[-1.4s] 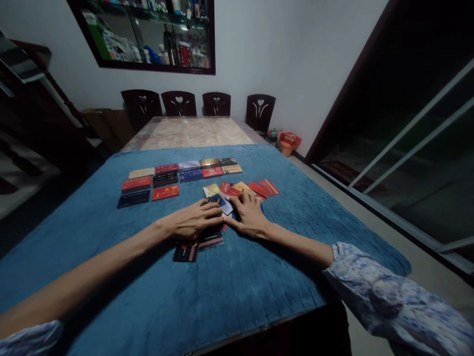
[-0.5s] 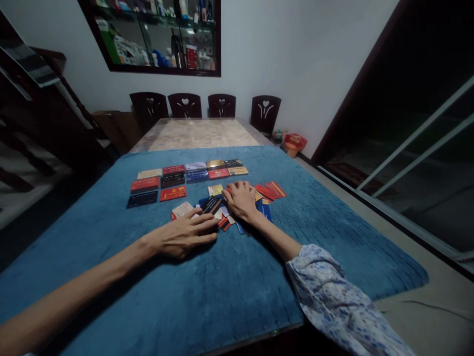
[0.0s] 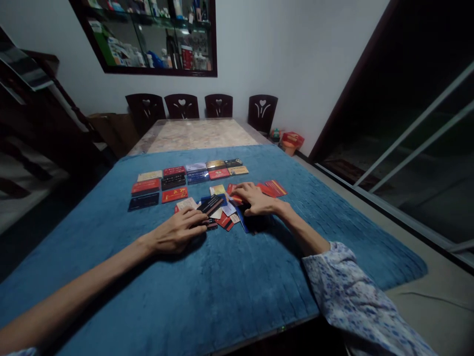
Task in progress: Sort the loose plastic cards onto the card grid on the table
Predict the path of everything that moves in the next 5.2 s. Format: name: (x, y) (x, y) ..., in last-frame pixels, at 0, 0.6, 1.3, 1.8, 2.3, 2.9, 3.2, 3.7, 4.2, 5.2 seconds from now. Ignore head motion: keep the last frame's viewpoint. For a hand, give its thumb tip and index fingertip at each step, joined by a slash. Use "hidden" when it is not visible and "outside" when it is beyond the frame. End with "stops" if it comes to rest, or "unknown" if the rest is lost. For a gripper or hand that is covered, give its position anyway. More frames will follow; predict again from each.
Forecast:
left hand: (195, 229)/(211, 229) (214, 215)/(215, 208) (216, 218)/(218, 215) (209, 217)/(212, 215) (205, 206)/(212, 204) (203, 208)/(209, 198) (206, 213)/(209, 196) (208, 215)/(210, 198) (208, 214)/(210, 198) (191, 210)/(196, 196)
right hand: (243, 214)/(229, 197) (224, 209)/(218, 197) (224, 210)/(219, 203) (227, 206)/(220, 203) (226, 203)/(220, 203) (228, 202)/(220, 195) (227, 205)/(220, 194) (222, 212)/(218, 194) (223, 213)/(217, 197) (215, 206)/(206, 193)

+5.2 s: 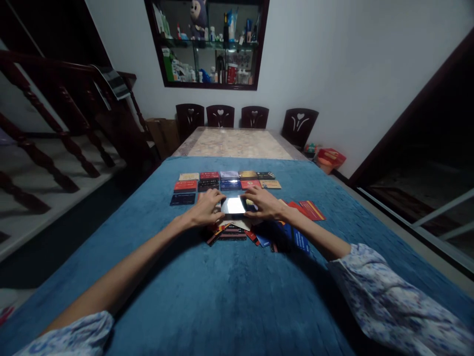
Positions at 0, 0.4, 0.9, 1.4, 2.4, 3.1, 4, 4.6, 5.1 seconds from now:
black card with white lettering: (234, 206) (221, 195) (210, 184) stops
left hand: (222, 213)/(228, 201) (211, 201)/(217, 190) (200, 190)/(205, 183) (199, 189)/(203, 183) (199, 190)/(203, 186) (199, 190)/(203, 186) (214, 213)/(221, 207) (219, 226)/(224, 225) (209, 223)/(208, 225)
right hand: (245, 214)/(238, 199) (231, 202)/(227, 189) (221, 190)/(218, 182) (219, 188)/(218, 184) (217, 189)/(216, 183) (218, 189)/(218, 183) (227, 201)/(220, 198) (227, 215)/(218, 212) (225, 216)/(220, 216)

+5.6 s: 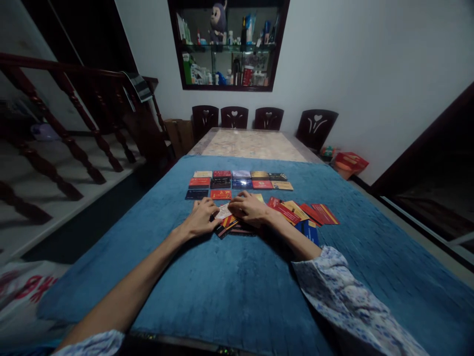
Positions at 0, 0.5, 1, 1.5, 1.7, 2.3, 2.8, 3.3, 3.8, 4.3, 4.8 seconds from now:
cream card: (223, 212) (224, 211) (221, 207) (220, 206) (222, 206) (221, 206) (221, 206) (215, 197) (209, 187) (206, 176) (203, 172)
left hand: (221, 219)/(219, 218) (216, 216)/(219, 217) (210, 209)/(217, 204) (211, 211)/(217, 201) (211, 211)/(218, 200) (212, 214)/(217, 199) (212, 214)/(218, 201) (206, 204)/(214, 193) (201, 193)/(207, 184) (199, 183)/(204, 176) (196, 177)/(201, 174)
right hand: (234, 214)/(227, 210) (231, 212)/(227, 210) (232, 207)/(226, 201) (234, 210)/(225, 199) (233, 211)/(225, 198) (232, 215)/(226, 199) (231, 215)/(227, 199) (225, 205)/(224, 195) (220, 194)/(220, 188) (216, 185)/(215, 177) (213, 177)/(213, 175)

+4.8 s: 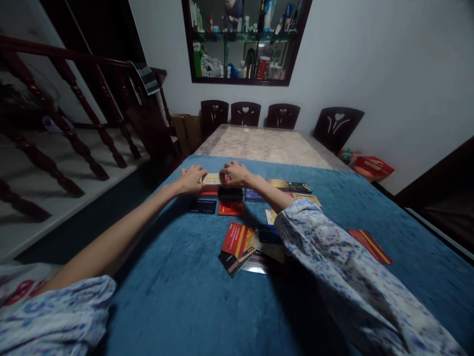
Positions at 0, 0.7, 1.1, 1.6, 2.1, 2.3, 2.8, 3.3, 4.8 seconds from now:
left hand: (203, 183)/(208, 179) (201, 182)/(202, 180) (202, 185)/(203, 185) (199, 183)/(204, 183) (200, 181)/(206, 178) (199, 179)/(205, 173) (208, 188)/(213, 185) (219, 212)/(226, 207) (230, 244)/(224, 246)
right hand: (223, 185)/(222, 181) (219, 183)/(218, 179) (219, 183)/(219, 182) (219, 183)/(219, 182) (220, 180)/(219, 176) (224, 179)/(220, 175) (232, 187)/(229, 189) (241, 216)/(233, 217) (243, 237)/(236, 234)

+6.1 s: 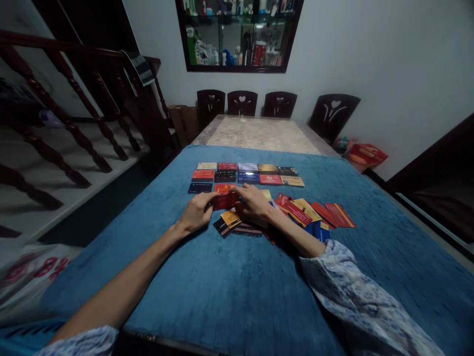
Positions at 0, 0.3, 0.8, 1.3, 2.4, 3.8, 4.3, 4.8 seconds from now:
red card with gold stripe: (224, 201) (224, 200) (224, 199) (222, 199) (201, 174) stops
left hand: (211, 205)/(219, 196) (212, 209)/(221, 194) (212, 208)/(219, 193) (214, 207)/(218, 192) (193, 180)/(199, 172) (195, 180)/(199, 178) (198, 174)/(203, 170) (217, 185)/(221, 188)
right hand: (238, 204)/(228, 194) (237, 205)/(227, 192) (236, 204)/(228, 190) (233, 206)/(228, 191) (210, 180)/(211, 172) (211, 181)/(212, 177) (212, 176)/(211, 171) (229, 182)/(229, 184)

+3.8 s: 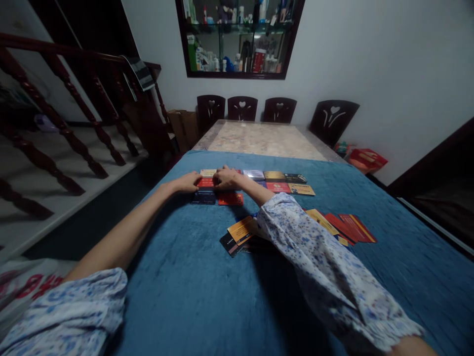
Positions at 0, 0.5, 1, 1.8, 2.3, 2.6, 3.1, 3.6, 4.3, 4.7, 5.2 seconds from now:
dark blue card: (263, 219) (263, 219) (266, 219) (270, 218) (272, 219) (272, 220) (272, 216) (273, 211) (275, 208) (283, 206) (280, 214)
left hand: (197, 188)/(201, 185) (201, 182)/(206, 177) (223, 194)/(227, 197) (261, 220)/(262, 215) (264, 224)/(266, 216) (266, 226)/(263, 223) (263, 214)/(266, 216) (259, 212)/(275, 206) (261, 208)/(265, 208) (265, 209)/(268, 209) (271, 213)/(276, 209)
right hand: (215, 189)/(216, 184) (217, 185)/(215, 178) (236, 191)/(235, 193) (280, 222)/(277, 214) (282, 229)/(276, 216) (282, 229)/(276, 217) (286, 214)/(281, 216) (289, 211)/(280, 205) (290, 214)/(291, 218) (293, 204)/(286, 200) (285, 209)/(279, 206)

